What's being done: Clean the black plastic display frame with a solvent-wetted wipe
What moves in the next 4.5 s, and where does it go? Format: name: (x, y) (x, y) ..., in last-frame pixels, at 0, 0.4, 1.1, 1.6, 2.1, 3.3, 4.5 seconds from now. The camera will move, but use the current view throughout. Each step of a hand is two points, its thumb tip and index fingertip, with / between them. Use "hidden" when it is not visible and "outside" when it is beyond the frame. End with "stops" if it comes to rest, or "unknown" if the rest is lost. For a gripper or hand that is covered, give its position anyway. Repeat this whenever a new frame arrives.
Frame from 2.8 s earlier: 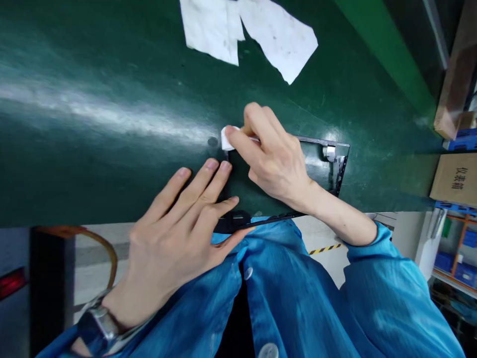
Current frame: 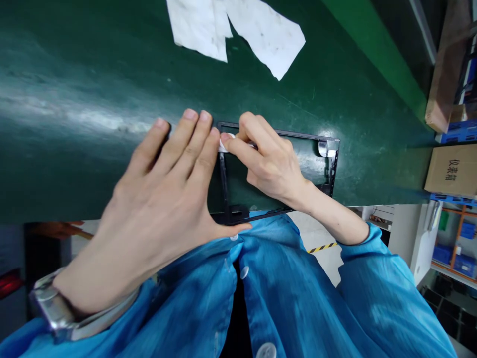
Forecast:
small folded white wipe: (225, 142) (223, 164) (219, 151) (222, 151) (221, 150) (223, 156) (227, 174)
left hand: (255, 233)/(214, 129) (238, 229)/(207, 118) (239, 217)/(215, 117) (237, 197)/(217, 120) (236, 201)/(215, 121) (235, 196)/(220, 119) (233, 195)/(222, 121)
right hand: (236, 139)/(228, 142) (239, 163)/(225, 160) (230, 147)/(223, 150) (234, 143)/(225, 144) (232, 147)/(230, 155) (236, 156)/(233, 159) (238, 168)/(230, 167)

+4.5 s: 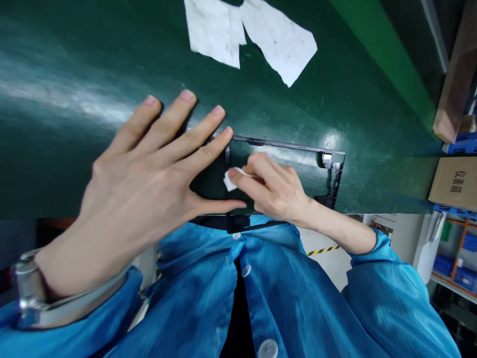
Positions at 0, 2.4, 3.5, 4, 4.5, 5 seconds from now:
small folded white wipe: (233, 179) (257, 213) (236, 231) (245, 233) (243, 217) (257, 215)
left hand: (237, 199)/(232, 129) (253, 225)/(237, 215) (227, 226)/(217, 220) unknown
right hand: (244, 173)/(236, 172) (260, 230)/(257, 210) (257, 225)/(257, 232) (258, 215)/(243, 217) (253, 226)/(235, 214) (257, 217)/(238, 208)

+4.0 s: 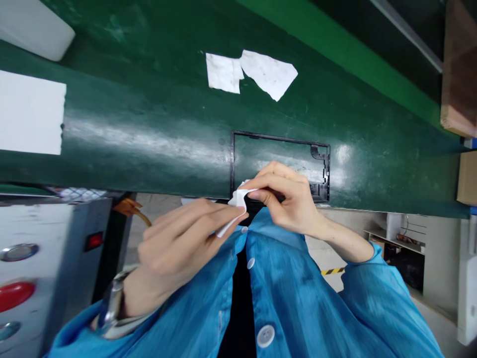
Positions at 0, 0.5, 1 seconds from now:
small folded white wipe: (238, 204) (238, 195) (250, 194)

